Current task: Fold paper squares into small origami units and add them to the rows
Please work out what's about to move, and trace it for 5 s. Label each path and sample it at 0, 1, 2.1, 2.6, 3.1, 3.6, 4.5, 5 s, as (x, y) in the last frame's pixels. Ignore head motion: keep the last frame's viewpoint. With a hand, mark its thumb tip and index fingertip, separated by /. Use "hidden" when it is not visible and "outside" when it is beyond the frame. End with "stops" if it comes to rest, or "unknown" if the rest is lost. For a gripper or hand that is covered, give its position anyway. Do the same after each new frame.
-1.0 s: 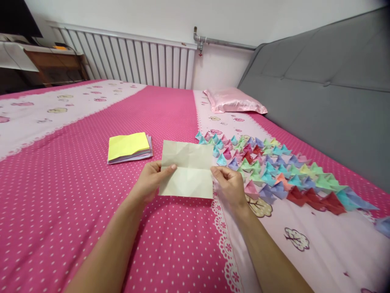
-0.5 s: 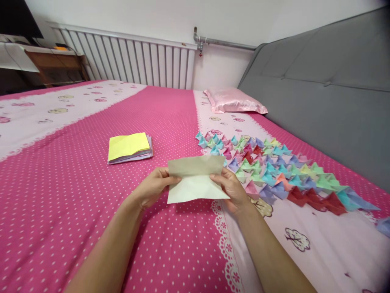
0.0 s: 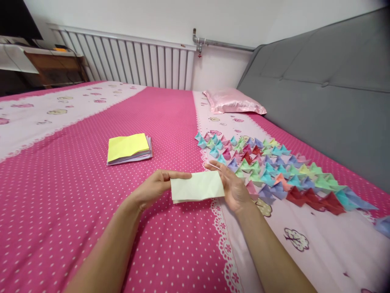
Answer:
pale green origami paper: (197, 187) (191, 208) (199, 190) (195, 185) (191, 188) (196, 189) (201, 192) (182, 166)
left hand: (185, 184)/(192, 176) (199, 192)/(197, 207) (198, 182)/(198, 186) (196, 179)/(198, 182) (194, 177)/(189, 168) (194, 175)/(195, 186) (197, 188)/(203, 177) (183, 167)/(190, 171)
right hand: (221, 166)/(213, 162) (202, 176)/(201, 177) (198, 183)/(196, 178) (207, 173)/(202, 172) (201, 178)/(200, 178) (204, 174)/(202, 178) (203, 175)/(202, 181) (202, 175)/(201, 164)

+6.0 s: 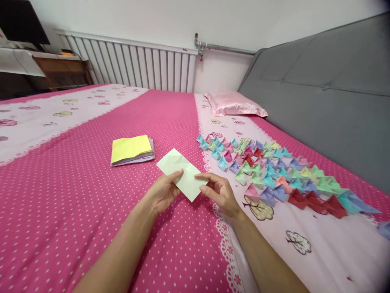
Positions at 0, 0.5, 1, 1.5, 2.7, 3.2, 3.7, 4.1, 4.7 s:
pale green origami paper: (183, 174) (184, 175) (186, 170) (187, 170) (184, 164) (181, 163) (196, 178) (194, 175) (194, 170)
left hand: (184, 171)/(186, 165) (181, 171)/(187, 166) (187, 174)/(195, 171) (196, 184)/(198, 175) (188, 171)/(188, 175) (185, 169)/(181, 177) (191, 176)/(191, 169) (191, 174)/(188, 163) (186, 169)/(189, 166)
right hand: (201, 187)/(196, 176) (199, 191)/(189, 179) (199, 182)/(197, 182) (199, 182)/(206, 175) (199, 184)/(202, 177) (207, 175)/(206, 171) (202, 183)/(211, 158) (198, 185)/(199, 166) (205, 181)/(201, 176)

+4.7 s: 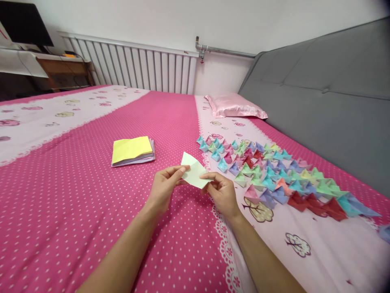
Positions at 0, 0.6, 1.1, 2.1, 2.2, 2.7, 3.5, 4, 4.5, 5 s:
pale green origami paper: (194, 171) (195, 166) (197, 168) (198, 176) (197, 174) (196, 171) (191, 164) (196, 177) (202, 189) (202, 188)
left hand: (186, 170)/(189, 167) (192, 175)/(193, 168) (194, 178)/(193, 166) (202, 190)/(201, 192) (201, 187)/(201, 188) (201, 183)/(201, 183) (189, 174)/(188, 172) (192, 176)/(192, 179) (197, 181)/(197, 185) (196, 179)/(196, 183)
right hand: (205, 183)/(201, 177) (205, 177)/(204, 178) (206, 178)/(214, 177) (205, 179)/(206, 174) (206, 178)/(208, 170) (203, 178)/(201, 180) (213, 174)/(208, 174) (218, 172)/(207, 171) (213, 173)/(208, 175) (208, 179)/(206, 173)

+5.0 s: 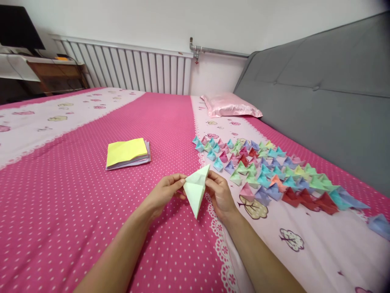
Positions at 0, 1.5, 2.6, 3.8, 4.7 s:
pale green origami paper: (196, 189) (196, 194) (192, 188) (191, 188) (191, 180)
left hand: (190, 180)/(191, 184) (204, 193)/(207, 178) (190, 186)/(194, 177) (192, 185)/(194, 176) (195, 190)/(192, 168)
right hand: (202, 179)/(200, 173) (199, 184)/(198, 173) (197, 187)/(194, 177) (193, 185)/(195, 182) (197, 180)/(201, 170)

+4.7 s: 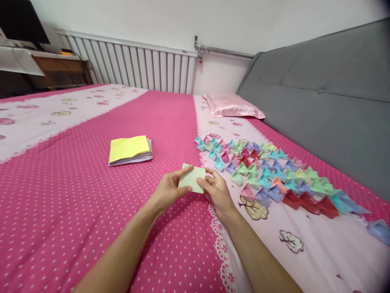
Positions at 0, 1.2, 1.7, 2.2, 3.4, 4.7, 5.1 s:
pale green origami paper: (193, 178) (192, 182) (188, 184) (188, 186) (193, 188) (197, 195) (194, 189)
left hand: (197, 188)/(194, 167) (193, 184)/(193, 170) (185, 171)/(191, 171) (186, 171)/(192, 174) (196, 182)/(189, 163) (198, 186)/(198, 192) (195, 179)/(195, 186)
right hand: (199, 178)/(204, 169) (208, 173)/(207, 172) (203, 183)/(199, 174) (202, 181)/(198, 177) (197, 182)/(197, 177) (201, 177)/(201, 179) (196, 181)/(197, 178)

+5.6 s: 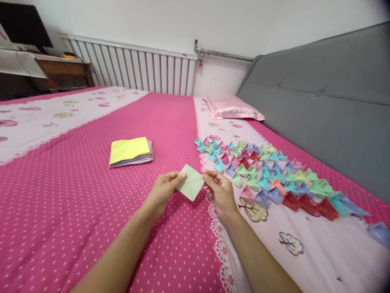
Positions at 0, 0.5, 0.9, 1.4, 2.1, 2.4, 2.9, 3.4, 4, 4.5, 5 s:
pale green origami paper: (190, 182) (192, 178) (202, 176) (193, 183) (185, 186) (185, 188) (187, 190) (190, 192) (192, 191) (191, 193) (197, 196)
left hand: (189, 174)/(191, 178) (189, 173)/(192, 175) (194, 178)/(193, 175) (188, 174)/(196, 177) (181, 176)/(186, 177) (182, 178)/(186, 178) (184, 180)/(188, 181) (187, 178)/(193, 186) (194, 187)/(198, 192) (193, 184)/(194, 195) (197, 191)/(196, 204)
right hand: (205, 175)/(206, 172) (196, 182)/(198, 171) (205, 177)/(204, 176) (198, 188)/(191, 185) (201, 189)/(197, 175) (200, 189)/(195, 179) (197, 191)/(192, 184) (192, 188)/(194, 188) (195, 185)/(196, 182) (198, 182)/(196, 184) (199, 180)/(199, 183)

